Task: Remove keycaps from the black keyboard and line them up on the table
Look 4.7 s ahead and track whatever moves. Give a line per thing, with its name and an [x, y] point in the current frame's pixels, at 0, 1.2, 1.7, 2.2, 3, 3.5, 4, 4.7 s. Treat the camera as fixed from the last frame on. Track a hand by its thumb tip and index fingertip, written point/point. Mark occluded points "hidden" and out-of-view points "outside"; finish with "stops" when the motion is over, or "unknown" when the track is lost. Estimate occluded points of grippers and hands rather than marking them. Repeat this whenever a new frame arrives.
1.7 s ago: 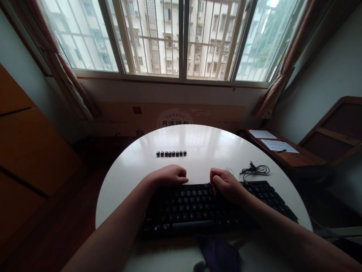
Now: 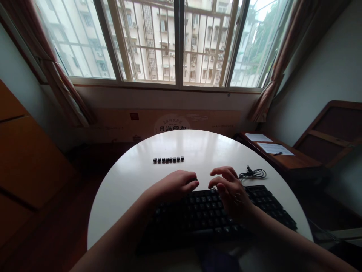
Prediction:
wire keycap puller: [225, 192] [226, 187] hidden hidden hidden hidden [223, 175] [227, 179]
black keycap: [196, 181] [206, 176] [190, 160] [186, 160] stops
left hand: [200, 184]/[193, 190] [197, 184]/[197, 185] [186, 192]/[184, 194] [186, 193]/[184, 193] [187, 192]/[185, 192] [187, 196]/[185, 194] [187, 193]/[185, 193] [189, 192]/[185, 192]
right hand: [218, 184]/[209, 189] [207, 182]/[204, 176] [191, 163]/[189, 162] [186, 163]/[185, 159] [185, 164]/[185, 158] [190, 148]/[188, 152] [220, 172]/[221, 177] [223, 180]/[225, 187]

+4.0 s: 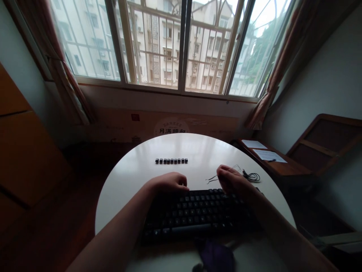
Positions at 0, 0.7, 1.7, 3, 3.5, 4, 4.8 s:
wire keycap puller: [222, 175] [225, 180] [225, 185] [226, 186] [219, 196] [218, 195] [217, 193]
black keycap: hidden [213, 191] [213, 191] [210, 186] [202, 190] [201, 187] [200, 187]
left hand: [189, 191]/[186, 191] [190, 190]/[186, 191] [190, 190]/[186, 191] [193, 190]/[188, 191] [205, 192]/[201, 192] [205, 192]/[198, 195] [202, 189]/[198, 193]
right hand: [220, 172]/[220, 177] [222, 180]/[223, 186] [218, 187]/[221, 193] [221, 183]/[224, 190] [216, 198]/[219, 206] [214, 198]/[214, 203] [215, 194]/[215, 200]

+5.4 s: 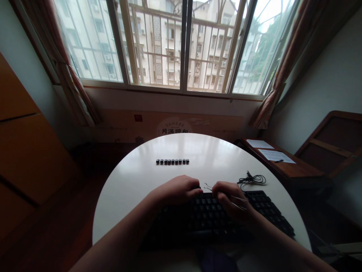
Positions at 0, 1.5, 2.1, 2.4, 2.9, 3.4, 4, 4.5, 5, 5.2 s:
wire keycap puller: [221, 193] [221, 203] [222, 200] [222, 199] [223, 195] [213, 174] hidden hidden [244, 180] [238, 169]
black keycap: [199, 188] [203, 192] [206, 190] [206, 190] [207, 187] [198, 172] [191, 163] stops
left hand: [203, 192]/[196, 196] [209, 197]/[203, 202] [204, 192]/[201, 197] [200, 195]/[191, 199] [189, 194]/[183, 196] [184, 195]/[179, 197] [183, 195]/[177, 197] [183, 194]/[177, 196] [185, 189]/[174, 191] [189, 186]/[175, 186]
right hand: [217, 193]/[216, 200] [209, 200]/[203, 191] [210, 197]/[205, 192] [212, 194]/[206, 190] [212, 190]/[208, 187] [200, 174]/[198, 173] [192, 164]/[190, 163] [193, 165]/[190, 158] [236, 153]/[224, 160] [240, 154]/[229, 167]

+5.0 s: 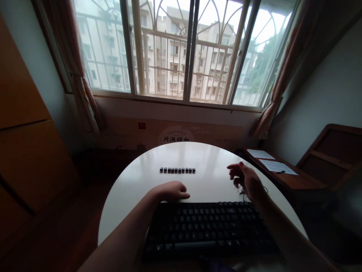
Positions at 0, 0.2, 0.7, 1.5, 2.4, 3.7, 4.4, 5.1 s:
wire keycap puller: [247, 189] [241, 178] [231, 189] [231, 186] [229, 191] [233, 189] [230, 194] [231, 207]
black keycap: hidden hidden hidden [224, 201] [224, 201] [217, 182] [204, 186] [211, 196]
left hand: [189, 198]/[179, 199] [193, 194]/[180, 194] [194, 193]/[181, 193] [194, 193]/[180, 193] [196, 192]/[181, 193] [200, 190]/[189, 196] [208, 189]/[202, 195] [217, 202]/[211, 206]
right hand: [238, 162]/[227, 169] [242, 164]/[232, 176] [225, 188]/[225, 190] [228, 184]/[229, 188] [222, 193]/[225, 198] [225, 188]/[225, 194] [227, 193]/[223, 197] [214, 204]/[209, 196]

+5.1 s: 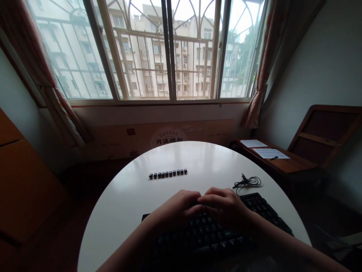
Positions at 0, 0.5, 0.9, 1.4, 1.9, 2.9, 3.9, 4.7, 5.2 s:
wire keycap puller: [221, 211] [218, 198] hidden hidden hidden [229, 190] [230, 191] [231, 194] [232, 197]
black keycap: [200, 201] [202, 192] [193, 173] [190, 172] stops
black keycap: hidden hidden hidden hidden hidden hidden [219, 202] [219, 202] [214, 194]
left hand: [206, 208]/[202, 212] [188, 205]/[182, 209] [186, 208]/[181, 212] [185, 209]/[181, 211] [185, 209]/[182, 211] [187, 205]/[181, 209] [188, 204]/[181, 208] stops
right hand: [204, 210]/[197, 203] [205, 194]/[201, 192] [194, 175]/[192, 175] [191, 173]/[189, 173] [189, 171]/[187, 166] [227, 188]/[223, 192] [226, 183]/[227, 191] [228, 187]/[228, 195] [228, 194]/[226, 202]

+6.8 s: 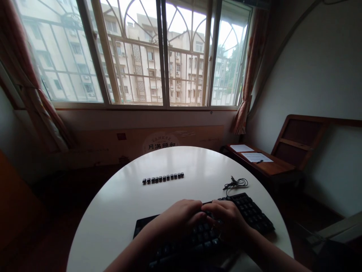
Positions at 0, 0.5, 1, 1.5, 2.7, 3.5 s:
black keycap: hidden [199, 190] [187, 175] stops
left hand: [205, 215]/[201, 221] [185, 203]/[177, 210] [179, 210]/[174, 214] [179, 211]/[174, 214] [182, 204]/[173, 210] [182, 204]/[173, 210]
right hand: [205, 217]/[203, 212] [201, 192]/[199, 189] [188, 177]/[187, 176] [188, 178]/[186, 175] [221, 187]/[220, 192] [220, 188]/[220, 193]

